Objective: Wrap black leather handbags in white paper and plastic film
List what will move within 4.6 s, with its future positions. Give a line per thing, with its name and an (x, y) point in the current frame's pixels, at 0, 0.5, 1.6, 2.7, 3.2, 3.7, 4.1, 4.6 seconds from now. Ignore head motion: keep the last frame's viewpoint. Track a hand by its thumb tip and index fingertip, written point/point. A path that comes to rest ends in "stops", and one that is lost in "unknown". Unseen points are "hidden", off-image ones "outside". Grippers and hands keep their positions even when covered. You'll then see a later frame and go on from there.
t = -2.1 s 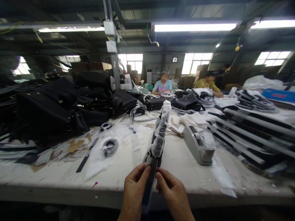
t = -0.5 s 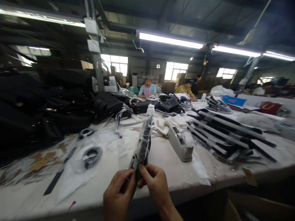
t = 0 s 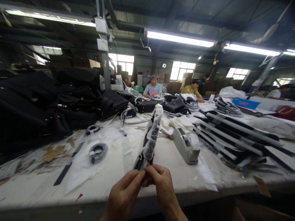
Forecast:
piece of clear tape: hidden hidden hidden (194, 141) (193, 150) (195, 155) (173, 169) (143, 166)
left hand: (140, 183)/(146, 173) (142, 184)/(149, 172) (146, 174)/(143, 171) unknown
right hand: (145, 162)/(143, 176) (147, 161)/(143, 177) (146, 165)/(146, 180) (197, 143)/(197, 146) (194, 154)/(195, 155) (194, 154)/(196, 156) (175, 167)/(174, 171) (140, 166)/(145, 177)

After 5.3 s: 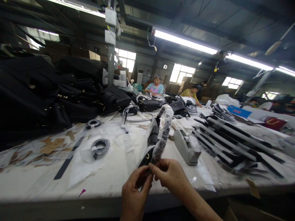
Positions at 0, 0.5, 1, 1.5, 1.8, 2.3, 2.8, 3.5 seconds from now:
black handbag with film-wrapped handle: (153, 146) (155, 147) (157, 147) (154, 148) (154, 148) (153, 149) (154, 147) (147, 145)
left hand: (152, 174)/(150, 168) (154, 175)/(154, 171) (157, 174)/(157, 176) (159, 176)/(158, 186) (159, 175)/(158, 181) (160, 175)/(161, 182) (145, 170)/(148, 171) (149, 155)/(137, 151)
right hand: (149, 164)/(152, 176) (156, 173)/(156, 180) (159, 174)/(154, 173) (155, 171)/(151, 174) (160, 171)/(156, 174) (156, 170)/(157, 168) (167, 163)/(165, 158) (165, 163)/(160, 157)

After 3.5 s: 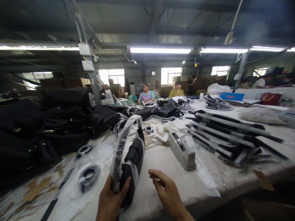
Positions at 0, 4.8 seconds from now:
black handbag with film-wrapped handle: (130, 163) (146, 151)
coiled black strap with white band: (149, 130) (163, 152)
left hand: (131, 175)/(122, 172) (163, 170)/(165, 166)
right hand: (153, 178)/(148, 172) (172, 160)/(167, 164)

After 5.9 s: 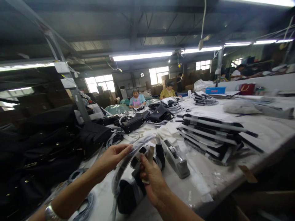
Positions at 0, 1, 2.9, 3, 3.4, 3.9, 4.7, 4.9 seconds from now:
black handbag with film-wrapped handle: (136, 181) (140, 184) (134, 168) (135, 170) (136, 180) (132, 186) (128, 188) (129, 187)
coiled black strap with white band: (140, 160) (156, 158) (196, 167) (191, 168) (167, 170) (142, 175) hidden hidden
brown cardboard strip: (150, 155) (165, 157) (216, 172) (210, 172) (182, 171) (155, 170) (130, 147) (131, 145)
left hand: (133, 147)/(137, 147) (130, 174)/(129, 176) (131, 124)/(132, 125) unknown
right hand: (142, 154)/(142, 157) (158, 155)/(160, 161) (201, 169)/(201, 172) (196, 171)/(195, 170) (169, 169)/(169, 169) (143, 170)/(143, 172) (119, 148)/(122, 152) (121, 146)/(123, 152)

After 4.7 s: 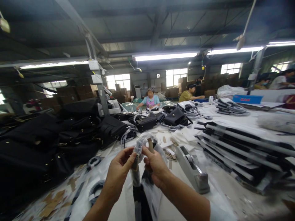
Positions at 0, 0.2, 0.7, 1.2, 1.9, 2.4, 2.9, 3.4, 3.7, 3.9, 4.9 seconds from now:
black handbag with film-wrapped handle: (146, 187) (147, 186) (149, 187) (150, 190) (145, 182) (143, 188) (141, 189) (140, 190) (140, 190) (140, 192) (142, 194)
brown cardboard strip: (151, 146) (152, 145) (153, 145) (154, 145) (150, 160) (142, 155) (141, 156) (147, 159) (135, 154) (134, 152) (138, 159)
left hand: (137, 153)/(137, 148) (138, 153)/(136, 149) (138, 148)/(137, 147) (143, 148)/(143, 146) (138, 146)/(138, 141) (134, 152)/(133, 146) (137, 154)/(135, 148) (138, 156)/(137, 151) (141, 158)/(136, 153) (139, 157)/(128, 147) (139, 161)/(140, 153)
right hand: (141, 145)/(142, 150) (143, 144)/(144, 150) (142, 145)/(145, 150) (143, 145)/(144, 149) (150, 159)/(149, 161) (138, 154)/(136, 158) (134, 156)/(135, 154) (143, 147)/(138, 152) (140, 151)/(136, 154) (140, 151)/(137, 154) (147, 165)/(143, 156)

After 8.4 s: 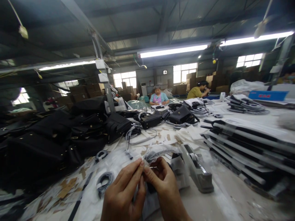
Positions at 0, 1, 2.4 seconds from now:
black handbag with film-wrapped handle: (151, 193) (158, 179) (157, 176)
left hand: (139, 179)/(146, 165) (143, 161)/(140, 157) (141, 162)/(138, 156)
right hand: (147, 167)/(148, 163) (193, 156)/(192, 156) (205, 178)/(210, 185)

